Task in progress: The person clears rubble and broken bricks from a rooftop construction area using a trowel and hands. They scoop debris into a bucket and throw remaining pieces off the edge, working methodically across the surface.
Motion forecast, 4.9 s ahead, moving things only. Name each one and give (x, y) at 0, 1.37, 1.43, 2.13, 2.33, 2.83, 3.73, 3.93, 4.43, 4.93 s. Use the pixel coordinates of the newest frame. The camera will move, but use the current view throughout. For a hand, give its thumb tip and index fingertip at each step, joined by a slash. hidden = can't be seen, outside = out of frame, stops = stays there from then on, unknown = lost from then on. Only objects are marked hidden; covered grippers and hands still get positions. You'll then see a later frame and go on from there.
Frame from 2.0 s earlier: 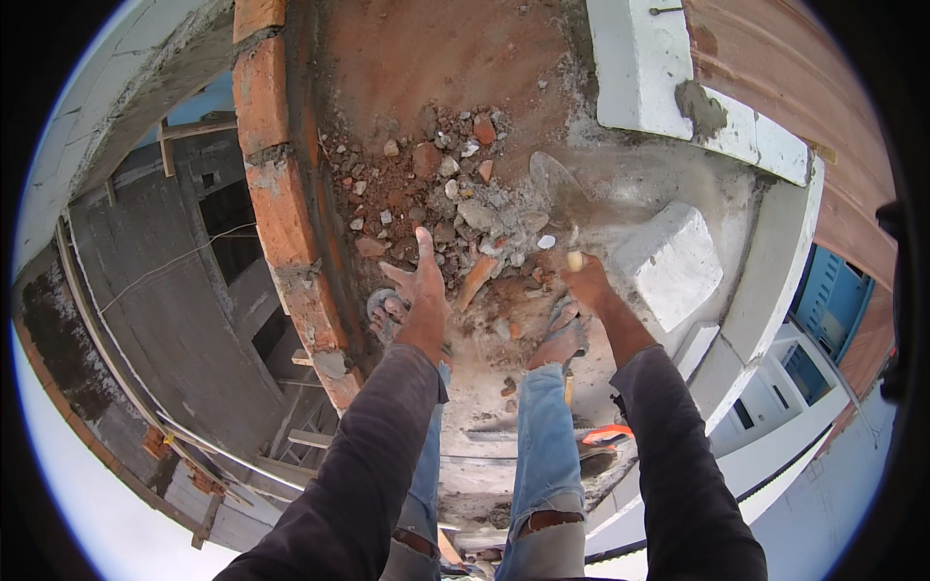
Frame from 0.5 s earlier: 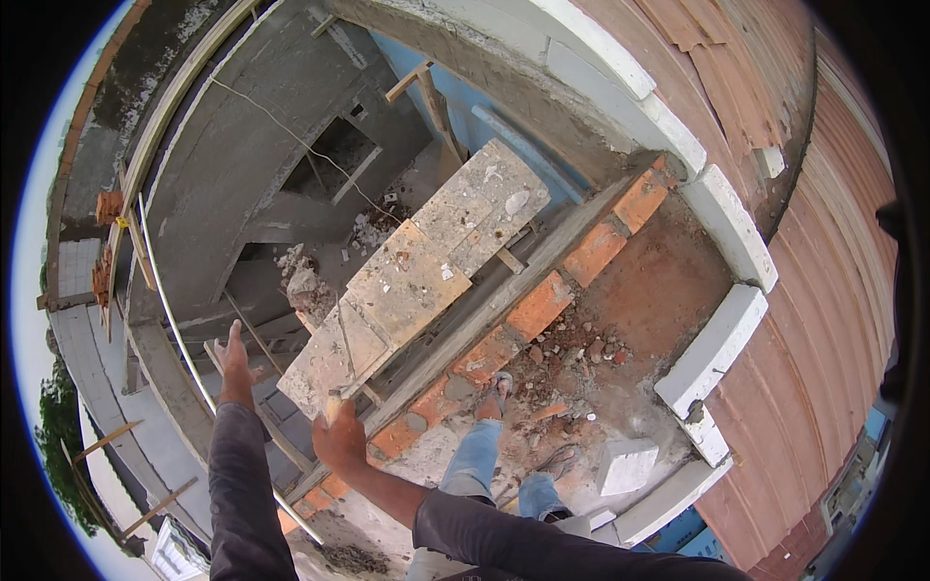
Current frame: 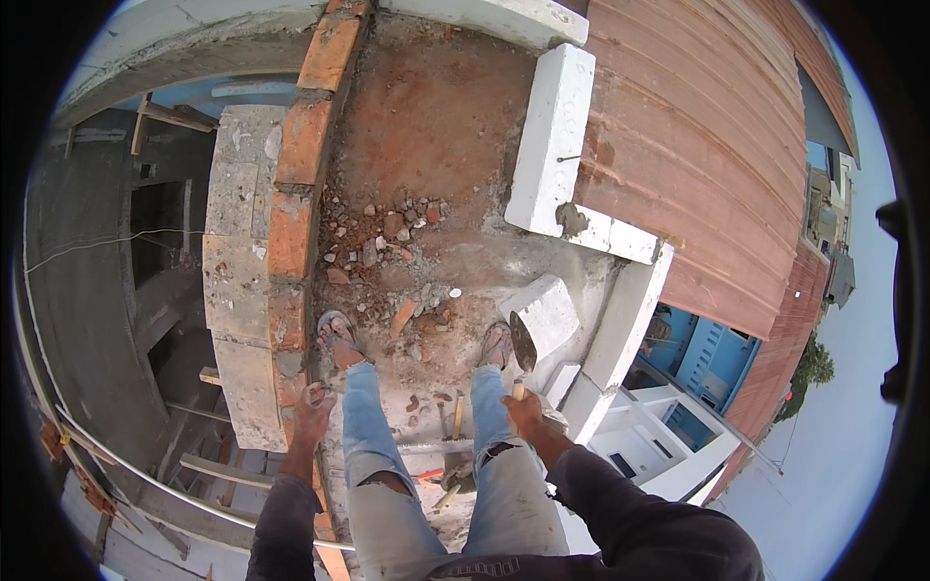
steel trowel with wooden handle: (522, 352) (519, 361) (516, 362) (436, 377) (446, 282) (374, 173) (402, 275) (395, 300) (400, 402) (259, 373)
broken white concrete block: (543, 315) (438, 425) (424, 428) (133, 398) (133, 398) hidden hidden hidden hidden hidden
scoop of reddish brick rubble: hidden hidden hidden hidden hidden (363, 247) (366, 263) (367, 288) (362, 381) (146, 373)
left hand: (332, 398)/(317, 386) (450, 441)/(441, 435) (427, 445)/(413, 442) (214, 467)/(211, 477) (310, 445)/(300, 438) (335, 321)/(315, 341) (367, 268)/(327, 282) (376, 281)/(335, 293) (383, 383)/(353, 369) (190, 455)/(182, 465)
right hand: (500, 399)/(507, 401) (515, 413)/(520, 405) (506, 415)/(511, 408) (455, 424)/(465, 420) (461, 336)/(468, 330) (401, 209)/(409, 194) (420, 285)/(421, 274) (406, 322)/(408, 311) (406, 433)/(412, 422) (284, 431)/(288, 417)

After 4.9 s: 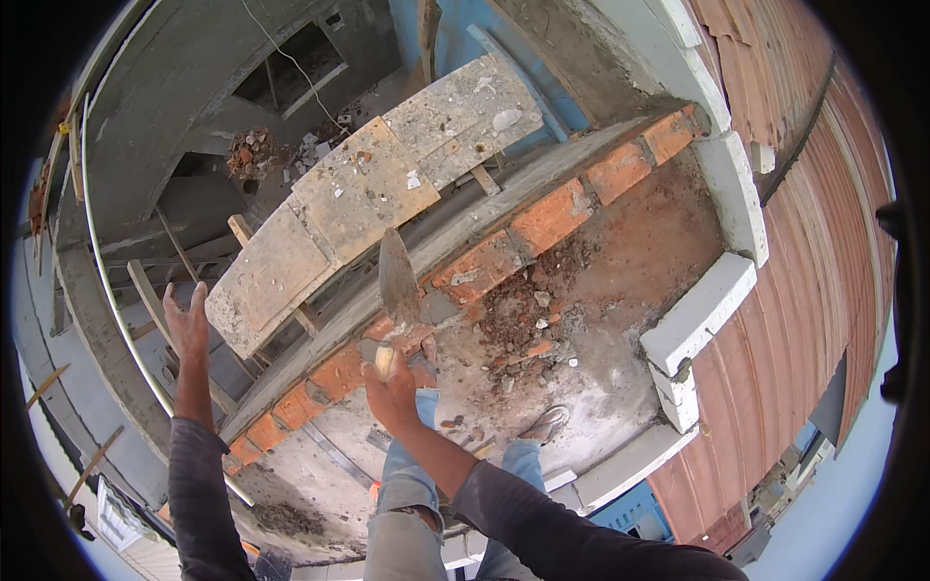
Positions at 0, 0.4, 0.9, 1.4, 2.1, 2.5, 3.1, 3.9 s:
steel trowel with wooden handle: (397, 288) (626, 266) (513, 324) (536, 330) (522, 366) (508, 420) (444, 280) (519, 348)
scoop of brick and mortar chunks: hidden (533, 340) (528, 355) (533, 355) (523, 345) (500, 401) (256, 144) hidden
left hand: (206, 284)/(177, 283) (473, 353)/(440, 331) (475, 294)/(446, 289) (520, 330)/(503, 310) (542, 350)/(500, 323) (513, 400)/(472, 374) (226, 291)/(208, 285) (497, 367)/(477, 347)
right hand: (371, 365)/(382, 354) (603, 303)/(614, 300) (543, 356)/(545, 342) (561, 368)/(562, 352) (514, 392)/(513, 389) (493, 455)/(495, 449) (412, 357)/(420, 351) (556, 370)/(555, 357)

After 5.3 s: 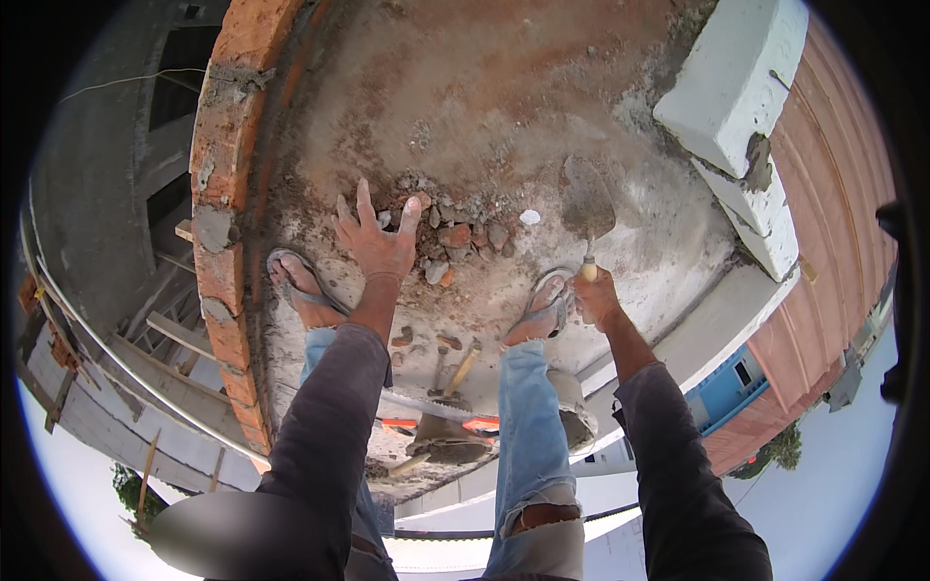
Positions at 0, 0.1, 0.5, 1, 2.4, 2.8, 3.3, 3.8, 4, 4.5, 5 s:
steel trowel with wooden handle: (589, 209) (518, 214) (458, 282) (215, 359) (478, 149) (573, 193) (462, 284) (244, 372) (94, 303) (499, 145) (454, 284)
scoop of brick and mortar chunks: (453, 232) (455, 230) (436, 223) (162, 297) hidden hidden hidden hidden hidden hidden hidden
scoop of small brick fragments: hidden hidden hidden hidden (424, 253) (435, 255) (442, 252) (231, 300) (71, 282) hidden hidden
scoop of fine rubble and dust: hidden hidden hidden hidden hidden hidden hidden hidden hidden (388, 283) (450, 309)
left hand: (424, 205)/(365, 182) (446, 206)/(384, 183) (472, 235)/(414, 199) (186, 295)/(176, 252) (419, 284)/(343, 238) (443, 289)/(387, 224) (468, 274)/(433, 239) (232, 324)/(207, 270) (71, 309)/(63, 316) (348, 344)/(299, 307) (460, 314)/(384, 302)
right hand: (563, 280)/(565, 282) (523, 288)/(526, 288) (441, 320)/(442, 319) (208, 396)/(216, 392) (524, 219)/(533, 202) (557, 273)/(559, 273) (459, 343)/(460, 339) (245, 419)/(249, 415) (116, 377)/(123, 370) (510, 235)/(527, 211) (521, 297)/(517, 281)

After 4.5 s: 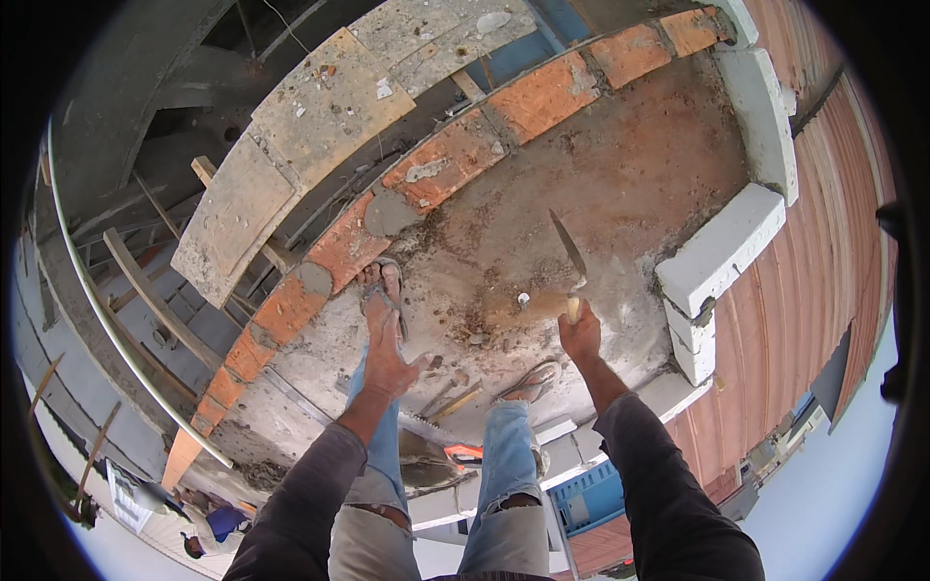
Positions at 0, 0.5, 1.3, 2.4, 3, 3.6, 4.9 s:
steel trowel with wooden handle: (571, 257) (476, 333) (467, 364) (572, 432) (590, 471) (597, 486) (414, 487)
scoop of fine rubble and dust: (477, 320) (477, 352) (478, 328) hidden hidden hidden hidden
left hand: (420, 354)/(384, 309) (469, 358)/(420, 330) (489, 333)/(481, 313) (60, 400)/(73, 392) outside/(232, 376) (841, 370)/(840, 287) outside/(616, 576)
right hand: (558, 315)/(569, 303) (528, 358)/(527, 346) (467, 396)/(466, 390) (491, 570)/(499, 543) (440, 497)/(465, 483) (563, 527)/(544, 517) (389, 508)/(368, 486)

